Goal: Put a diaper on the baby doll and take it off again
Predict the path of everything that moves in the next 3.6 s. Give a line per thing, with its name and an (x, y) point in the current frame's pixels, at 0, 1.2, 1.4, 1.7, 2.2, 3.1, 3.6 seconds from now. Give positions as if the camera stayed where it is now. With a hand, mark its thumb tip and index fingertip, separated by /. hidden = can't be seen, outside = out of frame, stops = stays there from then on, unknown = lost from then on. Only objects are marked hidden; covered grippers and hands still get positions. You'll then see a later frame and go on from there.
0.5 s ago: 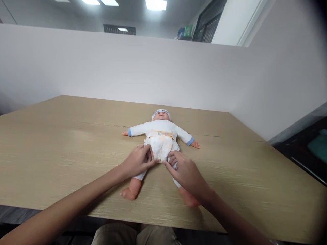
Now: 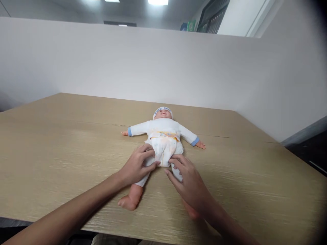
baby doll in white outfit and blue cap: (163, 140) (163, 140) (163, 140) (163, 140) (163, 140) outside outside
white diaper with orange trim: (164, 150) (163, 151) (163, 150) (164, 151) (164, 151) (173, 242) outside
left hand: (159, 162)/(154, 162) (159, 159)/(155, 156) (158, 153)/(158, 154) (156, 153)/(155, 154) (143, 136)/(140, 126) unknown
right hand: (168, 169)/(166, 165) (169, 162)/(171, 165) (172, 158)/(173, 163) (174, 159)/(173, 161) (190, 142)/(192, 133) outside/(206, 243) outside

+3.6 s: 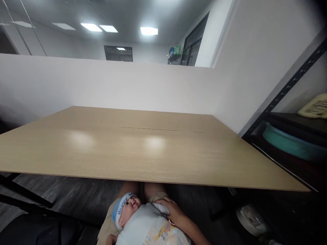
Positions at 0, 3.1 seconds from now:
baby doll in white outfit and blue cap: (148, 228) (143, 214)
white diaper with orange trim: (171, 239) (175, 230)
left hand: (138, 200)/(141, 202) (174, 231)/(172, 224)

